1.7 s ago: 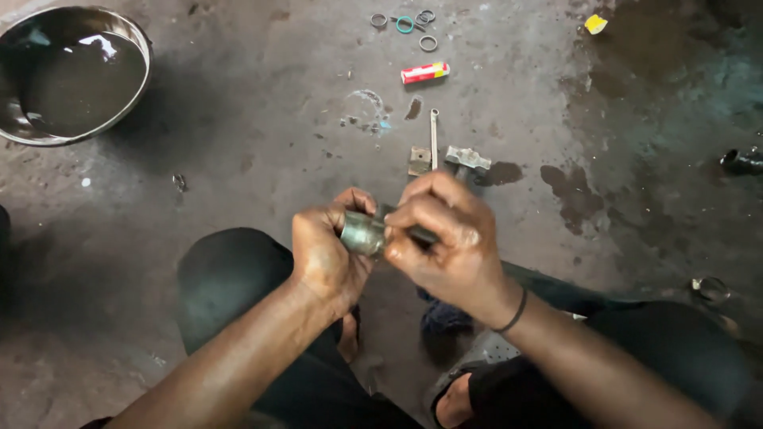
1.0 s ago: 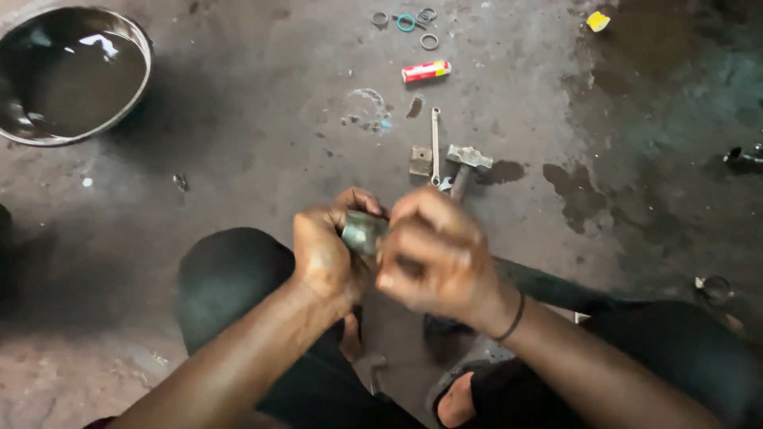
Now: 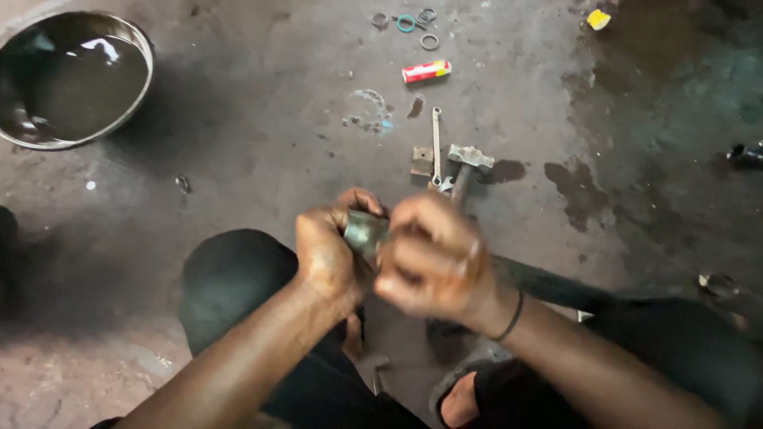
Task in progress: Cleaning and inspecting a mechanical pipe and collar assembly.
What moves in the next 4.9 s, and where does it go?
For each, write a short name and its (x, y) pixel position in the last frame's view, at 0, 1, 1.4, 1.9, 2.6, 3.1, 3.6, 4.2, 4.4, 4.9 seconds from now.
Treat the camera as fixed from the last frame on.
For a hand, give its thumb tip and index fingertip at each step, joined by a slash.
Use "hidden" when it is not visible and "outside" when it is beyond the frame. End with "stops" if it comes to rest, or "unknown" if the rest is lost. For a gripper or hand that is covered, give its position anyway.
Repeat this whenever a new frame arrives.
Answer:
long metal pipe: (436, 253) (448, 259) (449, 259) (446, 261) (469, 264) (502, 278) (506, 275) (545, 290) (534, 288) (526, 283)
dark blue rag: (444, 327) (444, 327) (444, 327) (444, 327) (447, 305) (448, 301) (421, 352) (474, 236) (485, 200) (551, 313)
left hand: (352, 220)/(367, 209) (351, 217)/(364, 209) (347, 214)/(363, 204) (348, 215)/(364, 201) (342, 212)/(364, 202) (348, 217)/(366, 210) (350, 208)/(366, 206) (350, 215)/(369, 213) (350, 212)/(366, 213) (332, 212)/(355, 214)
right hand: (380, 274)/(399, 260) (432, 214)/(412, 179) (408, 237)/(389, 230) (418, 241)/(389, 227) (409, 263)/(389, 251) (426, 322)/(428, 313) (417, 381)/(430, 350) (469, 244)/(477, 228) (397, 241)/(432, 191) (575, 266)/(574, 260)

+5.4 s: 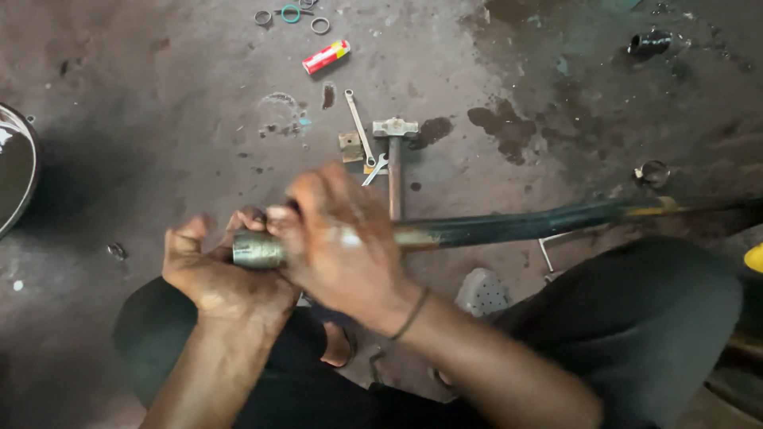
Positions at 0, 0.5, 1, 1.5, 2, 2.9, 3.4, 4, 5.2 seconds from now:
long metal pipe: (439, 232) (422, 240) (425, 245) (438, 242) (436, 248) (464, 249) (440, 249) (427, 256) (387, 253)
dark blue rag: (312, 256) (456, 264) (413, 284) (364, 243) (513, 246) (387, 260) (542, 237) (404, 262) (167, 246)
left hand: (202, 226)/(239, 222) (199, 209)/(238, 244) (225, 214)/(231, 248) (218, 215)/(226, 240) (178, 222)/(204, 253) (159, 224)/(190, 261) (151, 235)/(201, 264) (146, 242)/(151, 282) (113, 238)/(160, 207)
right hand: (290, 206)/(302, 190) (435, 194)/(447, 201) (402, 222)/(404, 209) (326, 271)/(350, 225) (511, 269)/(508, 225) (380, 268)/(377, 237) (537, 259)/(532, 223) (409, 283)/(394, 248) (366, 281)/(343, 225)

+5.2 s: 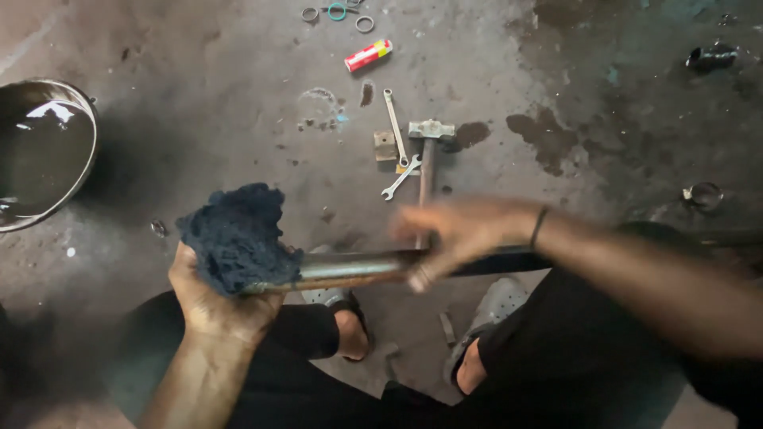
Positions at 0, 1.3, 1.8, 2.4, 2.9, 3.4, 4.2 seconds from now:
long metal pipe: (441, 262) (393, 255) (406, 246) (410, 247) (420, 251) (417, 254) (426, 251)
dark blue rag: (238, 238) outside (248, 269) (91, 207) (256, 289) (214, 271) (229, 267)
left hand: (192, 226)/(232, 200) outside (226, 291)/(232, 241) (77, 161)/(79, 191) (217, 311)/(242, 249) (250, 249)/(253, 255) (173, 294)/(216, 252)
right hand: (417, 288)/(396, 228) (407, 276)/(394, 242) (411, 265)/(390, 239) (415, 268)/(402, 240) (421, 271)/(410, 249) (420, 277)/(406, 251) (429, 272)/(409, 246)

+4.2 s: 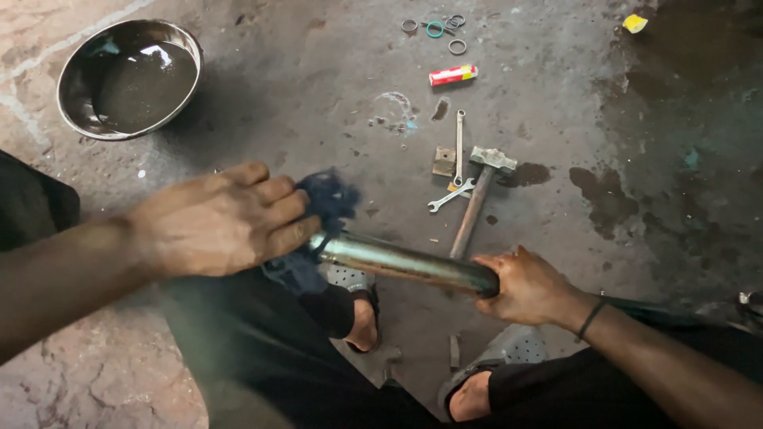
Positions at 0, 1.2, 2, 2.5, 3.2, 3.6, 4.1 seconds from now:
long metal pipe: (483, 281) (495, 273) (495, 283) (505, 284) (500, 297) stops
dark blue rag: (315, 226) (199, 200) (295, 256) (309, 212) (319, 288) (294, 189) (451, 282)
left hand: (263, 232)/(309, 210) (184, 212)/(182, 160) (279, 284)/(318, 255) (310, 228)/(302, 208) (359, 251)/(327, 255) (250, 150)/(284, 157) (495, 336)/(521, 273)
right hand: (480, 302)/(466, 271) (488, 295)/(488, 266) (490, 308)/(476, 270) (509, 312)/(487, 273) (504, 324)/(493, 305) (505, 328)/(496, 310) (495, 317)/(494, 309)

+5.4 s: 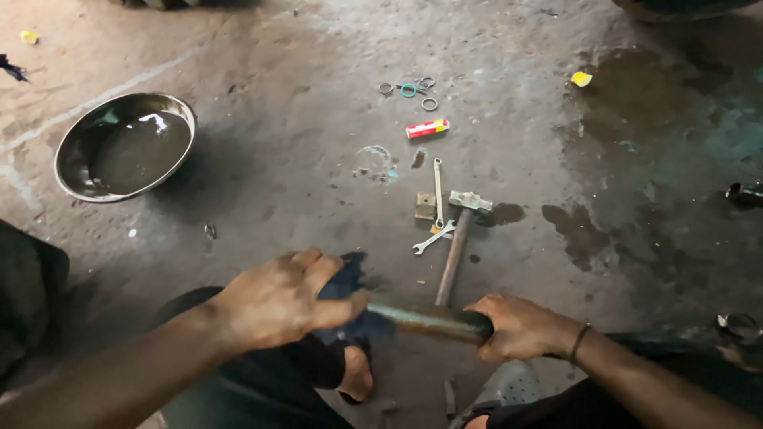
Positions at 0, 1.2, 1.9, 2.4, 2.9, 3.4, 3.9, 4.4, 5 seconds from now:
long metal pipe: (477, 328) (488, 321) (486, 313) (485, 306) (487, 331) (500, 321) (500, 308) stops
dark blue rag: (346, 298) (292, 285) (240, 241) (309, 301) (294, 356) (319, 237) (301, 308) (251, 318) (385, 263)
left hand: (322, 315)/(364, 304) (286, 304)/(297, 269) (214, 230)/(203, 255) (308, 273)/(317, 269) (333, 357)/(370, 329) (293, 281)/(298, 282) (260, 287)/(319, 279) (245, 321)/(260, 217) (386, 282)/(378, 257)
right hand: (487, 354)/(483, 341) (497, 348)/(493, 332) (495, 342)/(491, 328) (494, 335)/(486, 320) (501, 362)/(493, 350) (508, 351)/(490, 323) (504, 338)/(502, 324) (509, 332)/(502, 318) (503, 334)/(483, 303)

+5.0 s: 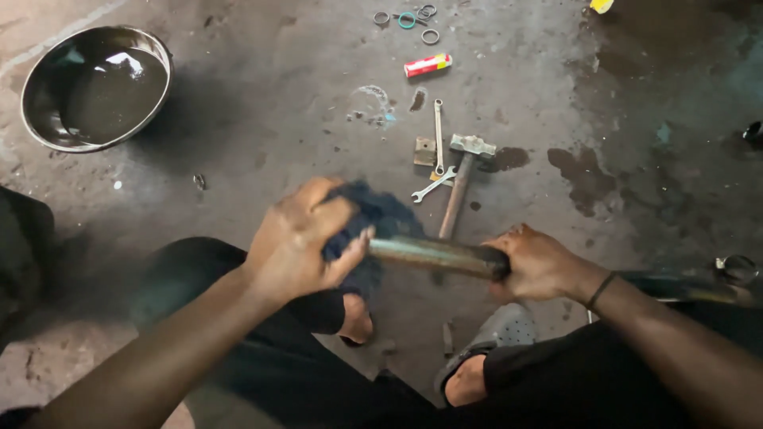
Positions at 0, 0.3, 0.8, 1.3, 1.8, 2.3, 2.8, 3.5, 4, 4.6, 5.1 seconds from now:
long metal pipe: (495, 263) (491, 279) (492, 292) (508, 278) (534, 285) (550, 296) (546, 295) (523, 287) (509, 288) (510, 292) (495, 276)
dark blue rag: (367, 226) (325, 202) (275, 192) (273, 226) (272, 282) (272, 217) (285, 290) (282, 211) (352, 247) (318, 217) (346, 326)
left hand: (368, 246)/(359, 219) (327, 173)/(311, 161) (250, 128)/(251, 131) (276, 176)/(282, 167) (320, 243)/(335, 235) (274, 183)/(274, 169) (334, 254)/(322, 239) (273, 212)/(268, 172) (366, 260)/(353, 240) (321, 178)/(305, 201) (390, 282)/(411, 250)
right hand: (495, 295)/(475, 263) (496, 307)/(479, 273) (497, 317)/(483, 297) (510, 305)/(496, 284) (525, 315)/(508, 284) (538, 322)/(520, 284) (536, 319)/(523, 284) (519, 311)/(500, 268) (503, 312)/(489, 293) (505, 317)/(488, 294) (503, 308)/(483, 284)

